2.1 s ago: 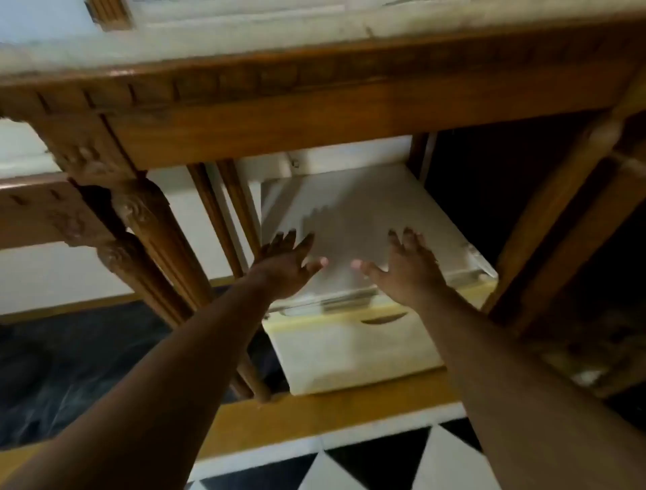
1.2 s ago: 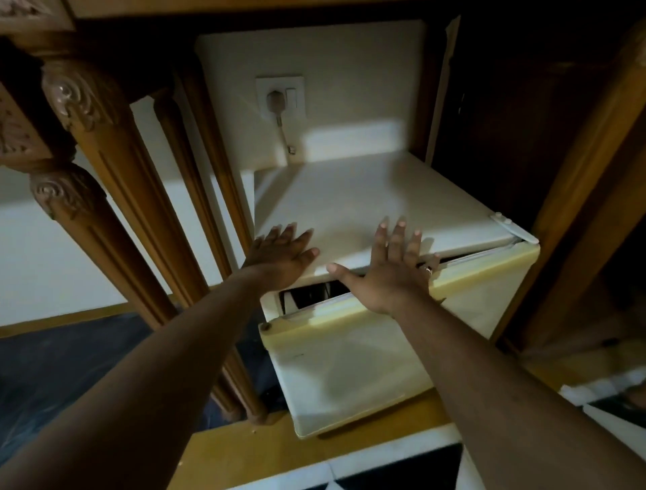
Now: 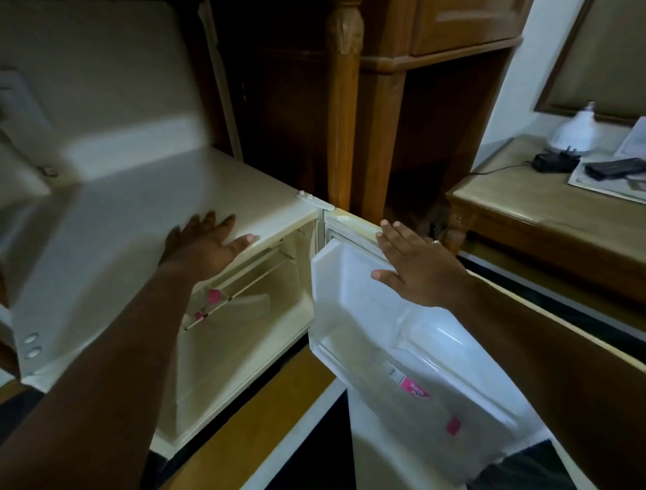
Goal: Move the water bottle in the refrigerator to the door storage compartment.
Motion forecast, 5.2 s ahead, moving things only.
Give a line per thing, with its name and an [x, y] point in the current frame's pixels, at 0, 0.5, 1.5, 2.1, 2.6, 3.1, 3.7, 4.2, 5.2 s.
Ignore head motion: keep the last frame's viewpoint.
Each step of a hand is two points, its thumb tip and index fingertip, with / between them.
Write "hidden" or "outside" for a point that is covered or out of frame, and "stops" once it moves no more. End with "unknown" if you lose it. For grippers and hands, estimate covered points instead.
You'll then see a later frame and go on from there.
cream refrigerator door: [434, 354] [312, 288] stops
water bottle with pink cap: [416, 392] [416, 392] [403, 343] [345, 317] [341, 320] [347, 313] stops
water bottle with pink cap: [200, 301] [200, 301] [200, 301] [200, 301] [200, 301] [194, 300] [226, 322] [354, 342] [361, 333]
right hand: [374, 269]/[380, 230] [373, 264]/[379, 238] [421, 364]/[427, 361] [361, 303]/[353, 289] [335, 307]/[342, 285] [207, 305]/[211, 289] [261, 314]/[255, 297] [369, 315]/[346, 304] [369, 323]/[367, 303]

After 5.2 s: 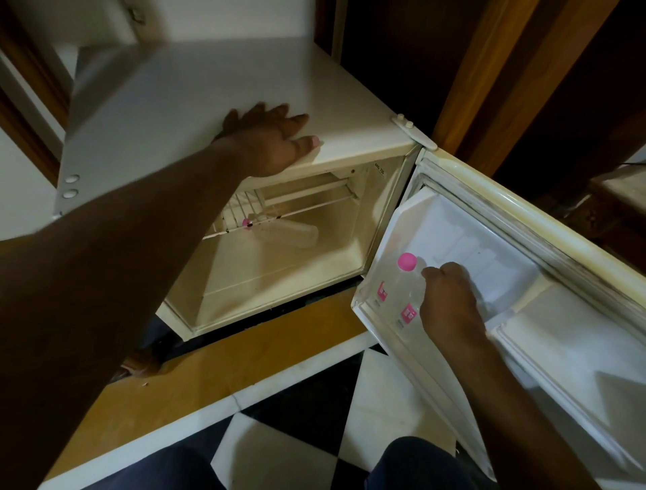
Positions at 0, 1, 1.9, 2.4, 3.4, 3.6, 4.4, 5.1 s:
water bottle with pink cap: [412, 308] hidden hidden hidden [429, 304] stops
water bottle with pink cap: [285, 233] hidden [273, 243] [287, 234] [341, 283] [379, 281] [447, 341] [466, 336]
right hand: [423, 299]/[429, 276] [276, 251]/[282, 221] [275, 236]/[276, 229] [279, 232]/[287, 227] [336, 300]/[350, 265] [369, 299]/[393, 260] [436, 341]/[462, 327] [469, 343]/[495, 337]

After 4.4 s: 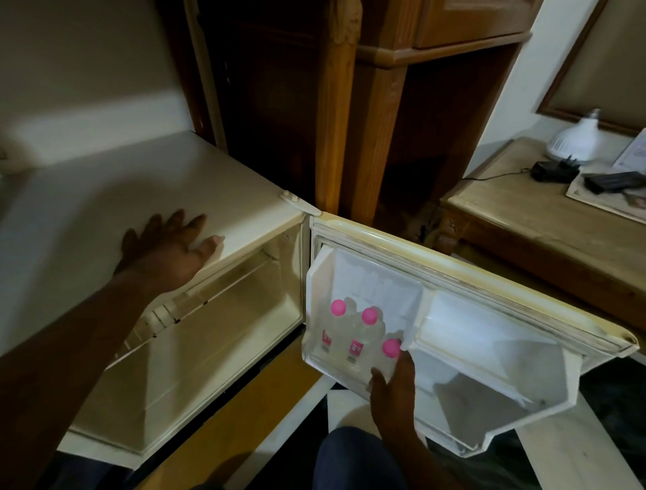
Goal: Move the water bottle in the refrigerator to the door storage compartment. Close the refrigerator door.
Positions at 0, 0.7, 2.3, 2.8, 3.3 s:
cream refrigerator door: [449, 333] [449, 333] [281, 442] [210, 357] [202, 340]
water bottle with pink cap: [382, 366] [395, 355] hidden hidden hidden
left hand: [215, 236]/[200, 212] [216, 236]/[201, 211] [89, 291]/[59, 270] [84, 296]/[46, 270] [69, 317]/[29, 293]
right hand: [375, 369]/[390, 348] [398, 362]/[416, 346] [233, 361]/[230, 305] [140, 304]/[156, 257] [146, 290]/[171, 250]

